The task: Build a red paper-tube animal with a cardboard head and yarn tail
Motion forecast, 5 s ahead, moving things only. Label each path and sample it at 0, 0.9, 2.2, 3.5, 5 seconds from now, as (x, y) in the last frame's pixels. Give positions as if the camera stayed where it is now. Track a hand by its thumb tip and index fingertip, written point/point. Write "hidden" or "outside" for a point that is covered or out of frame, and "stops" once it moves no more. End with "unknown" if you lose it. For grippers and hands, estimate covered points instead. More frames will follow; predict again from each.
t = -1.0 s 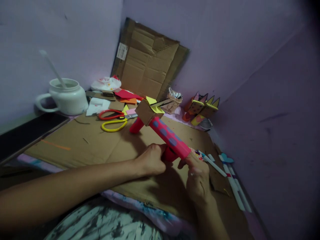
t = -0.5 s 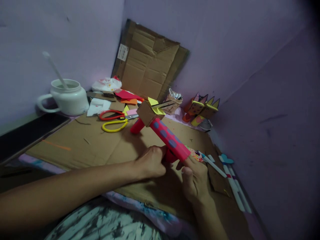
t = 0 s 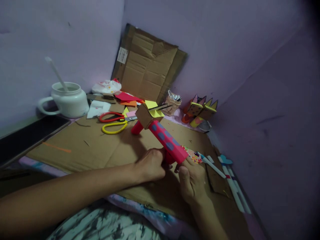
red paper-tube animal with cardboard head: (160, 134) (162, 136) (163, 136) (165, 137) (166, 138)
left hand: (166, 167)/(166, 165) (165, 169)/(168, 165) (139, 133)/(143, 124) (146, 139)/(144, 133) (146, 139)/(144, 133)
right hand: (181, 166)/(174, 173) (179, 164)/(172, 162) (175, 165)/(174, 159) unknown

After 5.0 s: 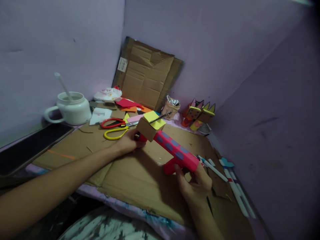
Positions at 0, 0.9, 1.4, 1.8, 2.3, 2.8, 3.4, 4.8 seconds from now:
left hand: (147, 144)/(145, 138) (143, 143)/(134, 146) (177, 174)/(174, 168) (174, 173)/(173, 170) (172, 172)/(173, 171) (172, 172)/(173, 171) (171, 172)/(173, 171) (178, 170)/(173, 166)
right hand: (178, 166)/(181, 158) (185, 165)/(181, 162) (193, 171)/(186, 175) (192, 171)/(183, 173) (190, 172)/(179, 163) (189, 172)/(178, 158) (189, 172)/(178, 159) (228, 170)/(222, 162)

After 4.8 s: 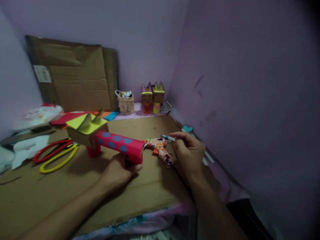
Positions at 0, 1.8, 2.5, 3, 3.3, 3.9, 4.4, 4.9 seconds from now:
floral-patterned glue gun: (158, 147) (158, 147) (158, 147) (158, 152) (165, 139) outside outside outside
right hand: (177, 141)/(171, 136) (166, 144)/(171, 137) (168, 161)/(171, 152) (160, 158)/(162, 154) (170, 146)/(172, 143) unknown

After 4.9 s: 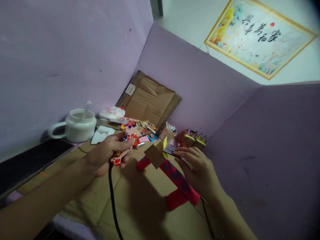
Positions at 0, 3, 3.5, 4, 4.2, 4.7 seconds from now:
floral-patterned glue gun: (132, 131) hidden hidden (138, 128) (135, 128) (137, 136)
right hand: (177, 157)/(172, 155) (180, 155)/(171, 154) (180, 154)/(172, 153) (177, 154)/(170, 152) (171, 151)/(168, 147) (164, 140)/(168, 152)

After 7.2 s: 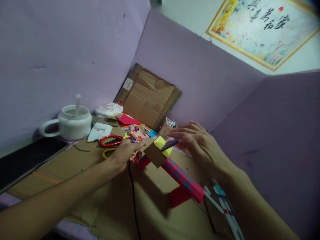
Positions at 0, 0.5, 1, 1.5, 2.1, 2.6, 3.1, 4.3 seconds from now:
floral-patterned glue gun: (136, 135) (246, 169) (233, 161) (201, 168) stops
left hand: (147, 142)/(145, 145) (297, 208)/(270, 213) outside/(249, 200) (148, 168)/(144, 164) (184, 206)/(182, 193) (186, 205)/(187, 194) (184, 205)/(186, 195) (183, 206)/(183, 198)
right hand: (184, 136)/(170, 143) outside/(232, 190) (227, 169)/(228, 174) (207, 164)/(204, 165) (193, 201)/(197, 170) (191, 191)/(193, 175) stops

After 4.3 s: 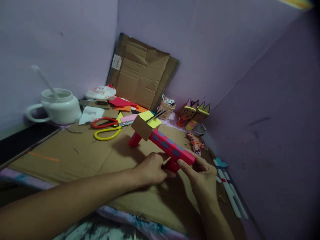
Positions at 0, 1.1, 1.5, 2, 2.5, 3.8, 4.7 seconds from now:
red paper-tube animal with cardboard head: (162, 141) (169, 125) stops
left hand: (172, 174)/(174, 168) (147, 132)/(144, 128) (149, 131)/(148, 126) stops
right hand: (179, 160)/(181, 148) (183, 139)/(186, 130) (182, 133)/(183, 125) (182, 134)/(183, 126) (182, 134)/(183, 126) (182, 134)/(182, 127) (185, 132)/(183, 126)

